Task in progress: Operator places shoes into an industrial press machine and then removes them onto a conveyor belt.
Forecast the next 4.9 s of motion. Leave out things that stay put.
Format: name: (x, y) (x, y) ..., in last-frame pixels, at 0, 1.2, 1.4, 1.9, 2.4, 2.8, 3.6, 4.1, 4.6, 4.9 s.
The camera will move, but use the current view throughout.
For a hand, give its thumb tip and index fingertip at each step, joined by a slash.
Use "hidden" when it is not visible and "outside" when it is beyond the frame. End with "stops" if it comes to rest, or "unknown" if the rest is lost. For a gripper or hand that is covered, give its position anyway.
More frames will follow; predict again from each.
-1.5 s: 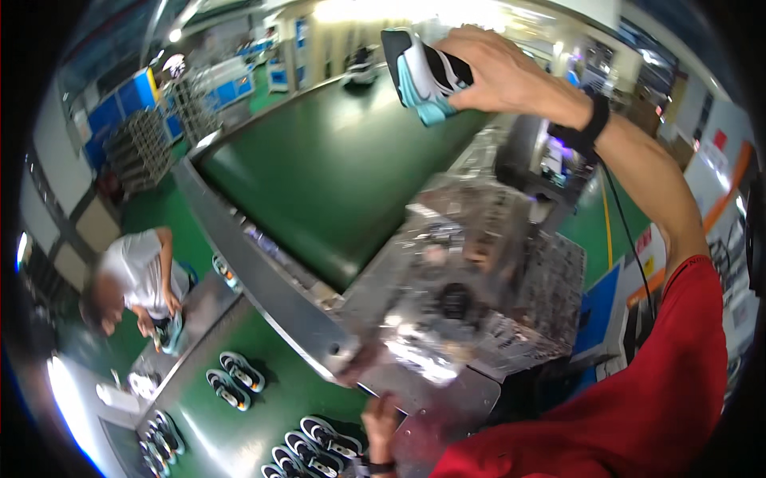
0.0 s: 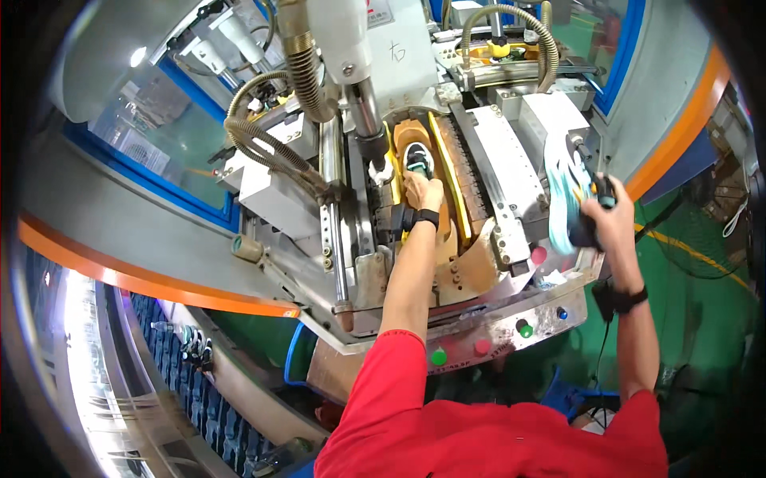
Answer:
black, white and teal sneaker: (574, 197) (407, 217) (407, 217) hidden hidden hidden hidden hidden hidden hidden
black, white and teal sneaker: (418, 165) outside outside outside outside outside hidden hidden hidden hidden
black, white and teal sneaker: hidden hidden hidden hidden hidden hidden outside (566, 213) (549, 137) (431, 163)
black, white and teal sneaker: hidden hidden hidden hidden hidden hidden (509, 170) (509, 170) (442, 151) (376, 277)
left hand: (433, 179)/(413, 177) outside/(410, 477) outside outside outside outside outside/(287, 463) (480, 186)/(452, 175) (444, 162)/(439, 162) (389, 328)/(380, 305)
right hand: (585, 202)/(593, 177) (414, 332)/(413, 329) (399, 327)/(394, 324) outside outside unknown

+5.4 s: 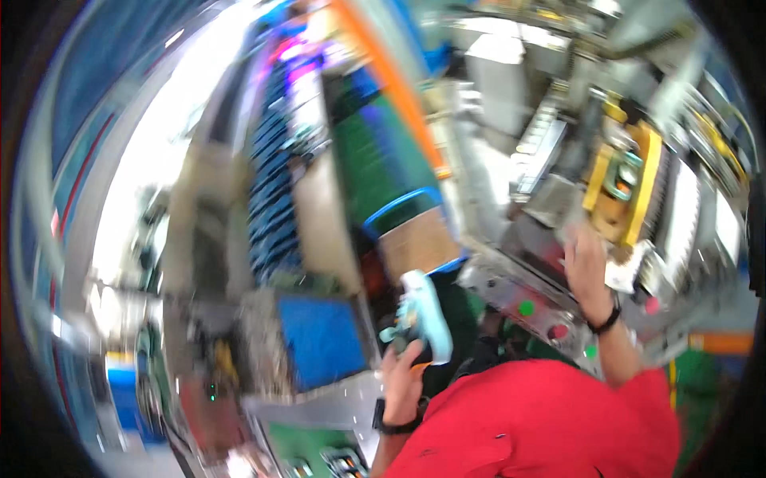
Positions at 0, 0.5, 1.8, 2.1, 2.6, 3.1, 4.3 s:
black, white and teal sneaker: (419, 318) (388, 414) (289, 448) stops
black, white and teal sneaker: (141, 305) (141, 305) (143, 312) (151, 341) (133, 387) (486, 304) (624, 162)
black, white and teal sneaker: hidden hidden hidden hidden hidden (694, 273) (579, 209)
left hand: (416, 346)/(413, 337) (403, 408)/(403, 402) (306, 436)/(300, 447) (325, 417)/(324, 410) (196, 409)/(175, 380) (474, 313)/(467, 262) (524, 257)/(525, 237)
right hand: (573, 242)/(572, 230) (518, 265)/(516, 260) (147, 311)/(134, 300) (159, 345)/(147, 331) (163, 386)/(120, 365) (503, 327)/(526, 266) (626, 149)/(634, 151)

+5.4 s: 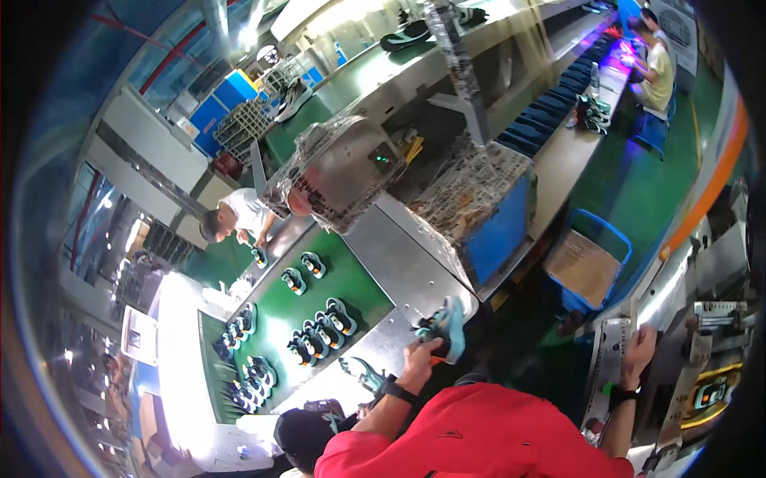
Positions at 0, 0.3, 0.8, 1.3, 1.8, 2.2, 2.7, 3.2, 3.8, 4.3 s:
black, white and teal sneaker: (442, 331) (373, 306) (351, 299) stops
black, white and teal sneaker: (407, 36) (407, 36) (399, 43) (389, 51) (378, 62) (521, 170) (671, 405) hidden (701, 384) (712, 380)
black, white and teal sneaker: hidden hidden hidden hidden hidden hidden hidden (715, 385) (697, 309) (573, 295)
left hand: (438, 339)/(437, 335) (377, 313)/(373, 313) (369, 306)/(354, 312) (369, 305)/(354, 310) (387, 277)/(385, 272) (502, 177)/(530, 170) (686, 387)/(685, 385) (699, 397)/(708, 373) (654, 299)/(656, 293) (544, 308)/(545, 306)
right hand: (638, 333)/(642, 327) (541, 103)/(528, 83) unknown

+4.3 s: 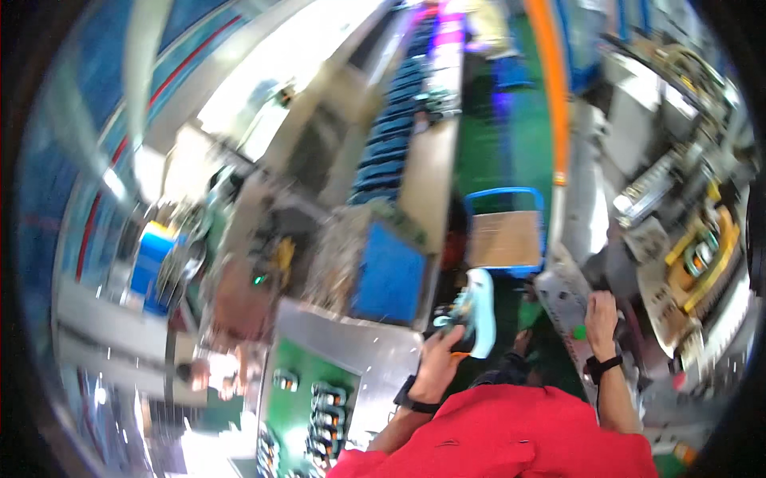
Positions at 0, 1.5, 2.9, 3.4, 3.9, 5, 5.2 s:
black, white and teal sneaker: (470, 314) (292, 370) stops
black, white and teal sneaker: hidden (230, 190) (688, 382) hidden (723, 255) (713, 256) (713, 256)
black, white and teal sneaker: hidden hidden hidden (724, 252) (680, 275) (419, 375) (391, 375)
left hand: (461, 333)/(464, 328) (313, 367)/(309, 370) (666, 332)/(671, 299) (714, 271)/(708, 245) (651, 288)/(651, 271) (417, 386)/(416, 381) (386, 383)/(387, 380)
right hand: (597, 301)/(597, 299) (240, 162)/(224, 169) (674, 375)/(693, 365) unknown

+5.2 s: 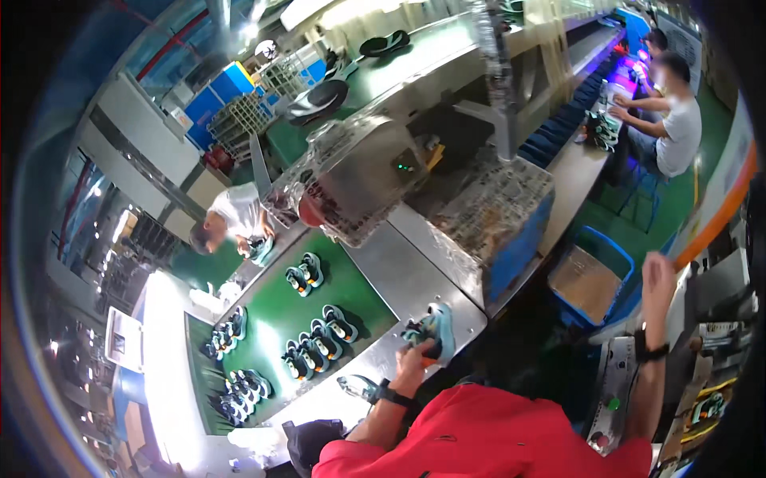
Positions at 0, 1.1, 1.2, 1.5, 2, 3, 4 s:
black, white and teal sneaker: (430, 333) (349, 333) stops
black, white and teal sneaker: (317, 102) (312, 85) (315, 84) (361, 51) (684, 248) hidden hidden
left hand: (430, 341)/(429, 338) (373, 279)/(373, 281) (383, 280)/(386, 281) (436, 236)/(470, 239) (624, 267)/(641, 266) (697, 425)/(707, 403) (635, 335)/(630, 338)
right hand: (649, 263)/(652, 256) (333, 91)/(322, 66) (338, 88)/(325, 63) (404, 79)/(376, 26) (659, 308)/(683, 257) unknown

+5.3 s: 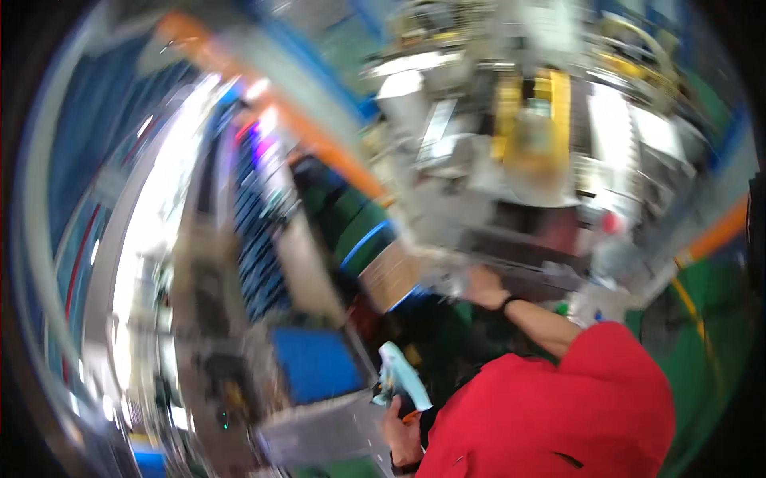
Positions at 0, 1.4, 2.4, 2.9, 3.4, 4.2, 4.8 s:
black, white and teal sneaker: (401, 380) outside hidden hidden hidden hidden hidden
black, white and teal sneaker: hidden (171, 433) (186, 386) (496, 257) (638, 211) (541, 122) (523, 117)
black, white and teal sneaker: hidden hidden (534, 130) (534, 130) (534, 130) (478, 170) (338, 279)
left hand: (399, 400)/(400, 395) (366, 476)/outside (303, 383)/(310, 356) (459, 288)/(448, 253) (520, 159)/(512, 158) (459, 190)/(462, 181) (330, 297)/(335, 296)
right hand: (464, 289)/(467, 279) (174, 427)/(167, 425) (218, 380)/(189, 329) (504, 287)/(506, 228) (642, 238)/(655, 218) (547, 111)/(561, 105) (472, 189)/(477, 191)

